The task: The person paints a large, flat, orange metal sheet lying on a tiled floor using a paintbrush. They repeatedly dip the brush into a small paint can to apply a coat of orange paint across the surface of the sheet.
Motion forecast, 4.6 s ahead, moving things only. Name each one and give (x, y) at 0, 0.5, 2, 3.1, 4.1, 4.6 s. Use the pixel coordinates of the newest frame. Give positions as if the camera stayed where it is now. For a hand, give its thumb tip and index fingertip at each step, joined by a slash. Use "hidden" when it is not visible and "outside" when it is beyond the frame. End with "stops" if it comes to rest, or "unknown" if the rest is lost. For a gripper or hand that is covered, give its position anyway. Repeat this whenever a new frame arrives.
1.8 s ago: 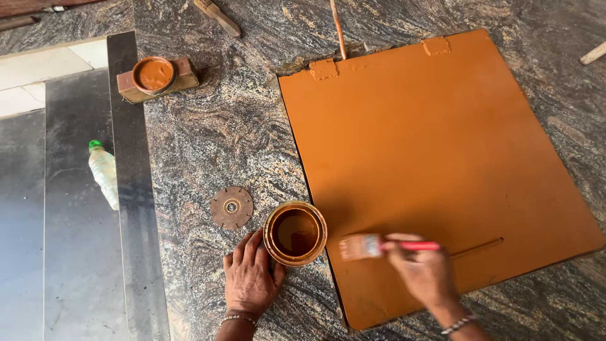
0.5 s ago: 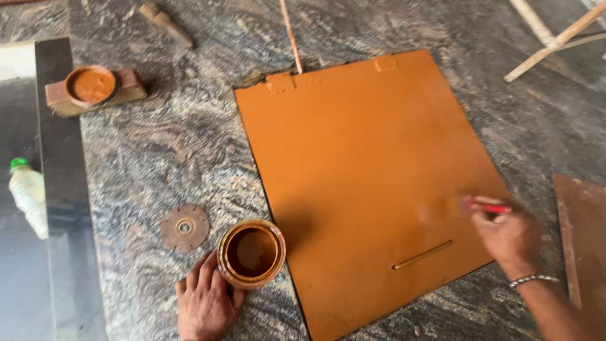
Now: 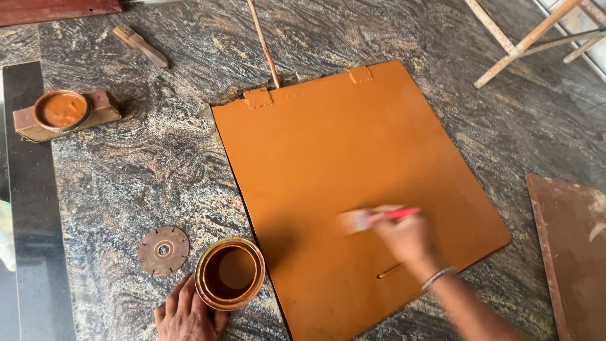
red-handled paintbrush: (377, 218) (312, 227) (377, 220) (348, 244) (455, 181) (407, 230)
left hand: (224, 305)/(204, 269) (225, 298)/(205, 267) (220, 306)/(202, 273) (218, 278)/(199, 253) (215, 271)/(197, 247) (214, 278)/(197, 253)
right hand: (375, 219)/(377, 217) (323, 224)/(323, 219) (371, 221)/(372, 221) (362, 244)/(360, 237) (436, 183)/(436, 183) (401, 231)/(401, 232)

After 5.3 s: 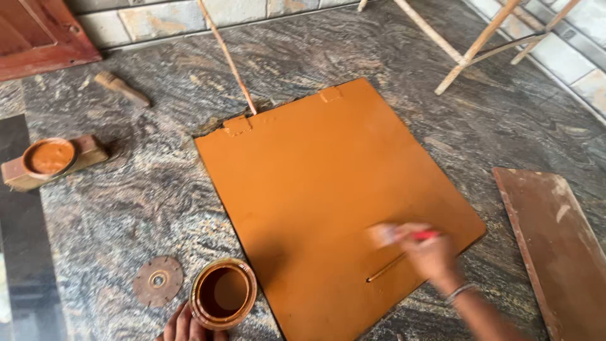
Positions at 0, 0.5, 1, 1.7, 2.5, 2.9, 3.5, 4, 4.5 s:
red-handled paintbrush: (401, 235) (336, 282) (328, 283) (361, 270) (417, 213) (443, 231) (512, 261) (341, 277) (274, 288)
left hand: (217, 306)/(199, 286) (218, 309)/(199, 286) (221, 324)/(200, 293) (220, 329)/(200, 303) (236, 327)/(215, 302) outside outside outside outside
right hand: (396, 237)/(395, 235) (346, 282)/(345, 277) (334, 282)/(333, 274) (366, 270)/(365, 262) (420, 214)/(420, 207) (451, 228)/(448, 222) (526, 256)/(520, 251) (350, 272)/(343, 268) (270, 290)/(271, 285)

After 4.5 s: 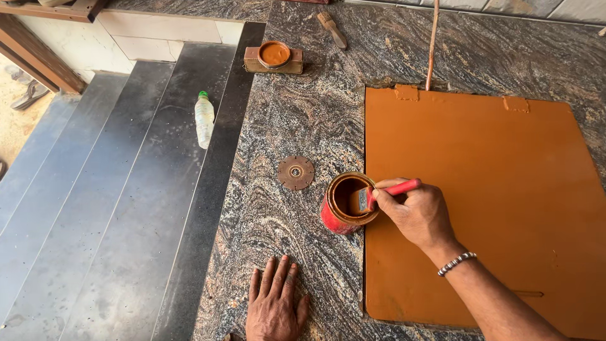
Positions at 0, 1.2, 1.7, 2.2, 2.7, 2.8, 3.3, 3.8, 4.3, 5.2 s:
red-handled paintbrush: (381, 194) (437, 208) (438, 218) (431, 224) (416, 230) (430, 236) (466, 283) (444, 278) (419, 277) (408, 282)
left hand: (306, 294)/(293, 263) (309, 300)/(295, 268) (306, 304)/(294, 268) (305, 306)/(292, 272) (300, 307)/(287, 274) (303, 306)/(289, 272) (304, 309)/(292, 275) stops
right hand: (378, 192)/(377, 191) (449, 202)/(444, 198) (449, 211)/(442, 211) (447, 222)/(440, 222) (438, 230)/(429, 227) (454, 237)/(444, 237) (479, 286)/(472, 279) (458, 281)/(455, 277) (434, 276)/(429, 273) (411, 303)/(404, 289)

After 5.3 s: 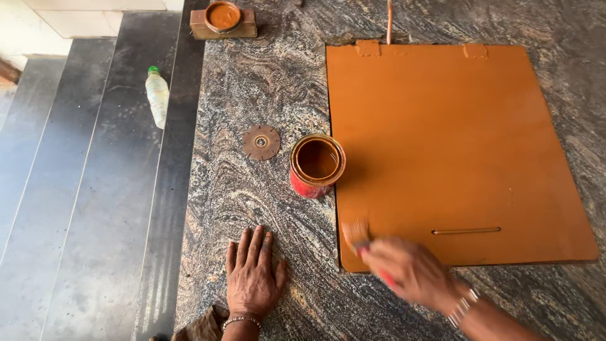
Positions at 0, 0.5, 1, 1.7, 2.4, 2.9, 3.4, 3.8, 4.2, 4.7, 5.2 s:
red-handled paintbrush: (367, 254) (370, 275) (377, 299) (404, 259) (425, 262) (428, 268) (423, 275) (411, 281) (409, 269) (406, 253) (522, 235)
right hand: (376, 266)/(366, 256) (383, 287)/(368, 273) (388, 314)/(378, 297) (417, 265)/(412, 258) (426, 262)/(428, 259) (423, 280)/(422, 268) (432, 285)/(430, 277) (421, 289)/(418, 281) (431, 277)/(425, 269) (407, 250)/(405, 242) (501, 230)/(505, 227)

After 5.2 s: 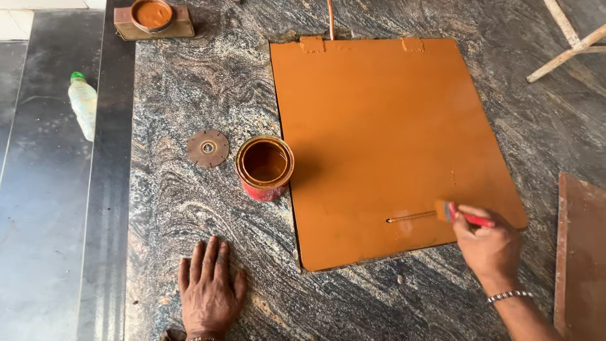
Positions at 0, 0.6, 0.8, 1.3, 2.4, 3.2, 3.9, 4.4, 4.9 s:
red-handled paintbrush: (461, 215) (397, 194) (350, 190) (428, 190) (444, 205) (447, 226) (437, 211) (461, 233) (465, 224)
left hand: (239, 269)/(221, 242) (239, 266)/(220, 238) (238, 266)/(220, 238) (239, 264)/(220, 237) (243, 253)/(226, 236) (241, 259)/(219, 245) stops
right hand: (444, 212)/(447, 209) (387, 195)/(392, 202) (356, 189)/(358, 184) (422, 192)/(421, 187) (439, 207)/(442, 203) (443, 225)/(446, 222) (442, 218)/(437, 211) (463, 241)/(458, 233) (469, 230)/(464, 224)

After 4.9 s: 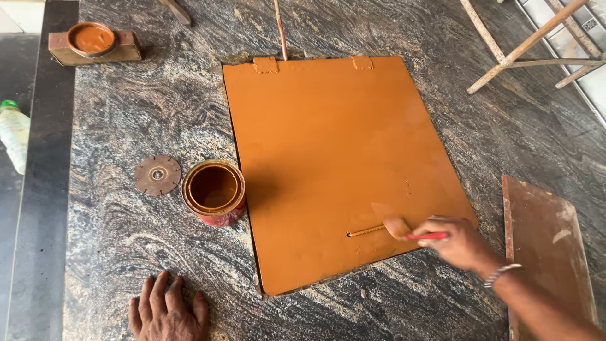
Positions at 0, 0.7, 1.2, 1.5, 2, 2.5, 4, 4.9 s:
red-handled paintbrush: (415, 235) (426, 235) (447, 214) (397, 225) (375, 237) (364, 231) (454, 200) (373, 229)
right hand: (419, 240)/(414, 235) (426, 239)/(425, 233) (437, 215)/(440, 218) (397, 224)/(397, 221) (370, 241)/(382, 241) (362, 235)/(372, 233) (432, 199)/(435, 205) (377, 224)/(382, 221)

